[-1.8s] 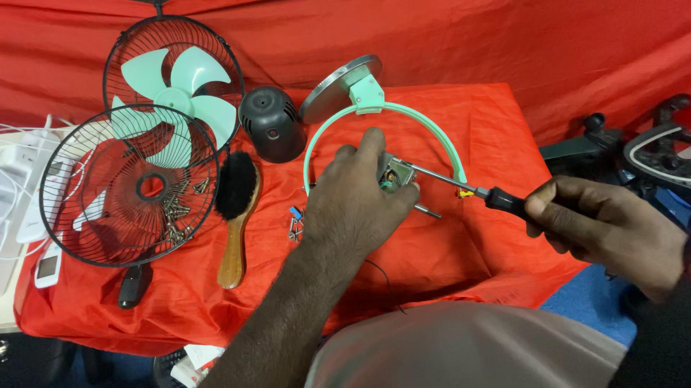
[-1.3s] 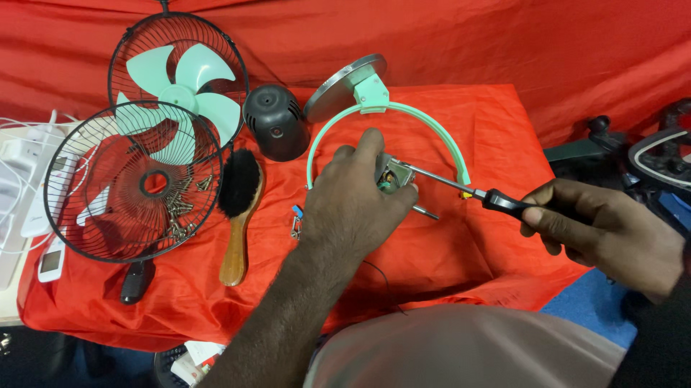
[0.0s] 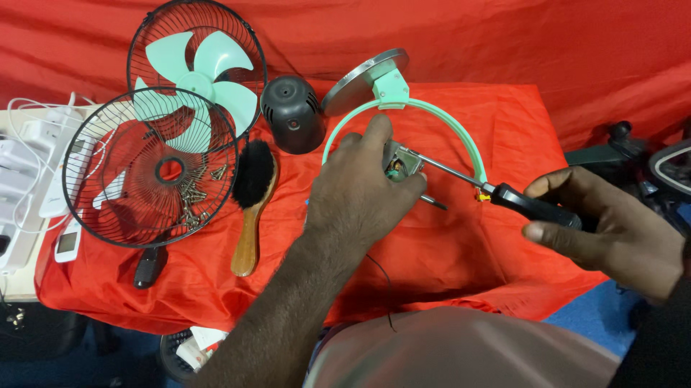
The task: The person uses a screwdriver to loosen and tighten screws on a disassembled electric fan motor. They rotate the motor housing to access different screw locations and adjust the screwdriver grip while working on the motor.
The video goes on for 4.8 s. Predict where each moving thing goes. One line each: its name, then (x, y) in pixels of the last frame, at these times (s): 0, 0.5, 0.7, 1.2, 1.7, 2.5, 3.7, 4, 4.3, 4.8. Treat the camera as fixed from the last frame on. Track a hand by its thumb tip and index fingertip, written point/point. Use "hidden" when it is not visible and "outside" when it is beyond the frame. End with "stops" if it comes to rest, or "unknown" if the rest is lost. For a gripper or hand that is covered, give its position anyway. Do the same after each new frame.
black-handled screwdriver: (501, 194) (494, 201) (492, 198) (486, 202) (481, 208) (470, 172) (442, 144) (446, 156) (436, 159) (433, 160)
metal fan motor: (399, 167) (393, 172) (393, 174) (391, 178) (394, 185) (383, 193) stops
left hand: (415, 183)/(386, 148) (410, 189)/(379, 158) (410, 189)/(379, 160) (407, 193)/(379, 166) (409, 194)/(383, 171) (396, 187)/(376, 175) (387, 189)/(367, 178) (387, 187)/(366, 176) (387, 188)/(364, 170) (387, 188)/(367, 167)
right hand: (536, 235)/(540, 205) (522, 241)/(531, 214) (532, 215)/(530, 220) (520, 212)/(516, 218) (504, 215)/(506, 226) (510, 194)/(510, 158) (481, 165)/(482, 121) (480, 155)/(497, 126) (468, 175)/(468, 135) (468, 177)/(472, 140)

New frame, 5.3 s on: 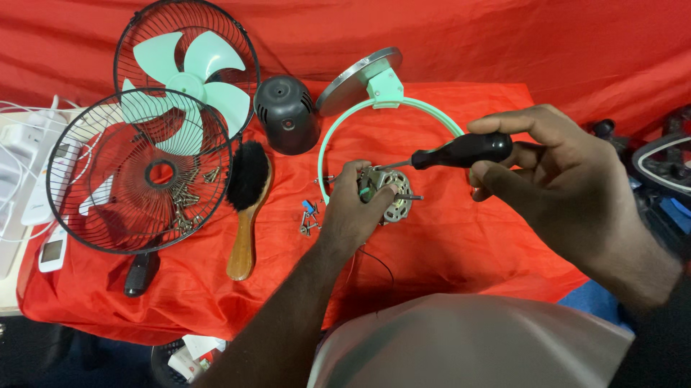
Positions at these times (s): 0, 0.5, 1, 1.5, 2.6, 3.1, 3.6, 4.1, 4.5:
black-handled screwdriver: (443, 156) (443, 154) (446, 161) (449, 164) (451, 163) (454, 158) (457, 165) stops
right hand: (482, 172)/(481, 132) (491, 169)/(482, 125) (484, 174)/(481, 146) (488, 172)/(485, 152) (497, 165)/(499, 137) (497, 157)/(496, 129) (486, 171)/(497, 146) (487, 176)/(494, 137) (493, 167)/(499, 139)

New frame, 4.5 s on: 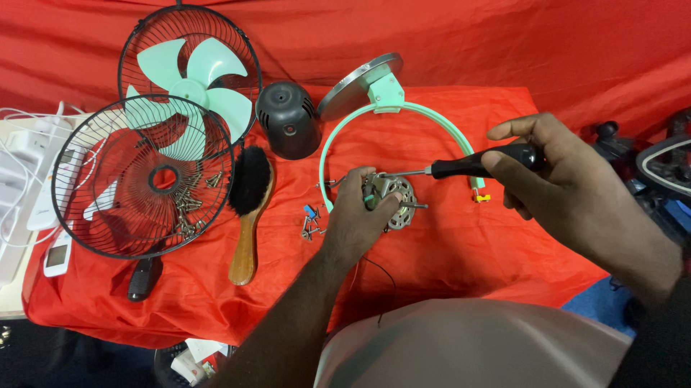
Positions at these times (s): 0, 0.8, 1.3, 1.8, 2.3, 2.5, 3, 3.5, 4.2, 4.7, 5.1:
black-handled screwdriver: (459, 167) (458, 168) (458, 179) (457, 163) (450, 161) (460, 155) (466, 166) (467, 167) (469, 174) (468, 183) (474, 179)
right hand: (494, 170)/(500, 142) (490, 181)/(481, 151) (480, 191)/(493, 161) (485, 181)/(472, 152) (495, 169)/(469, 145) (495, 150)/(482, 136) (499, 179)/(503, 143) (501, 173)/(512, 157) (493, 190)/(509, 161) (492, 204)/(503, 169) (503, 181)/(516, 174)

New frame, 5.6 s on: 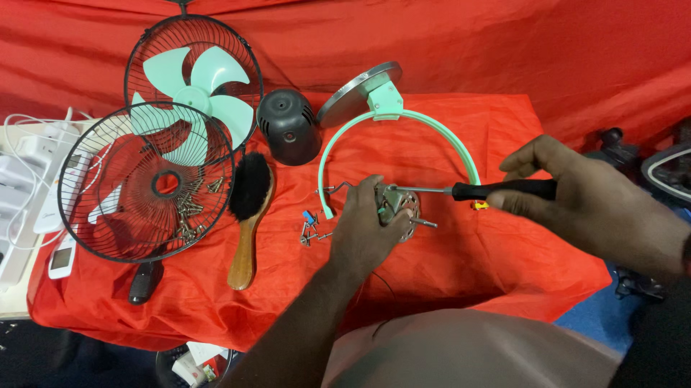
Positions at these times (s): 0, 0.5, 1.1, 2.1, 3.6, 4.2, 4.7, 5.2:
right hand: (499, 201)/(517, 175) (492, 211)/(501, 183) (500, 229)/(512, 193) (490, 224)/(511, 195) (502, 206)/(511, 206) (504, 209)/(510, 191) (502, 226)/(514, 198) (492, 220)/(507, 189)

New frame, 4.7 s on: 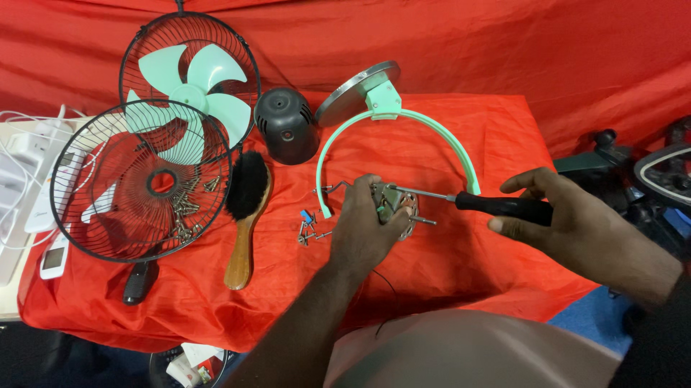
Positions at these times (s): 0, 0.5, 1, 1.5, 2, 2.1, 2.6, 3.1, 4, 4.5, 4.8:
black-handled screwdriver: (472, 203) (471, 201) (472, 202) (477, 204) (479, 210) (482, 211) (485, 217) (478, 223) (481, 224) (487, 237) (489, 243)
metal fan motor: (393, 209) (391, 210) (392, 210) (397, 210) (399, 210) (402, 209) (404, 212) (402, 210) (406, 209) (419, 205) (417, 204)
left hand: (407, 213)/(373, 180) (406, 213)/(372, 181) (408, 212)/(374, 179) (411, 217)/(381, 179) (413, 219)/(384, 179) (415, 220)/(386, 179) (416, 225)/(393, 184) (416, 220)/(388, 179) (419, 219)/(393, 180) (427, 221)/(399, 161) (435, 224)/(391, 166)
right hand: (503, 227)/(515, 199) (495, 220)/(509, 189) (493, 219)/(509, 195) (512, 211)/(521, 213) (509, 220)/(519, 229) (501, 211)/(500, 215) (504, 213)/(513, 228) (499, 239)/(494, 237) (496, 222)/(494, 235) (502, 241)/(494, 252) (500, 251)/(504, 270)

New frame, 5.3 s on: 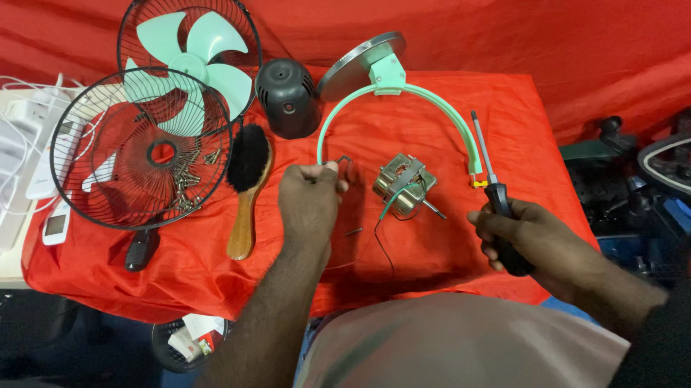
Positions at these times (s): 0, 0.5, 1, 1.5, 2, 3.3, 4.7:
black-handled screwdriver: (496, 193) (423, 157) (388, 172) (410, 161) (469, 148) (512, 155) (518, 150)
small silver screw: hidden hidden hidden (357, 149) (430, 141) (461, 152) (481, 156)
left hand: (333, 165)/(328, 175) (290, 187)/(296, 189) (332, 208)/(328, 196) (353, 150)/(360, 152) (429, 141)/(446, 136) (412, 128)/(445, 158) (423, 122)/(462, 151)
right hand: (472, 213)/(486, 233) (402, 167)/(388, 180) (369, 179)/(367, 195) (384, 170)/(384, 193) (450, 151)/(440, 164) (478, 166)/(466, 173) (486, 162)/(475, 170)

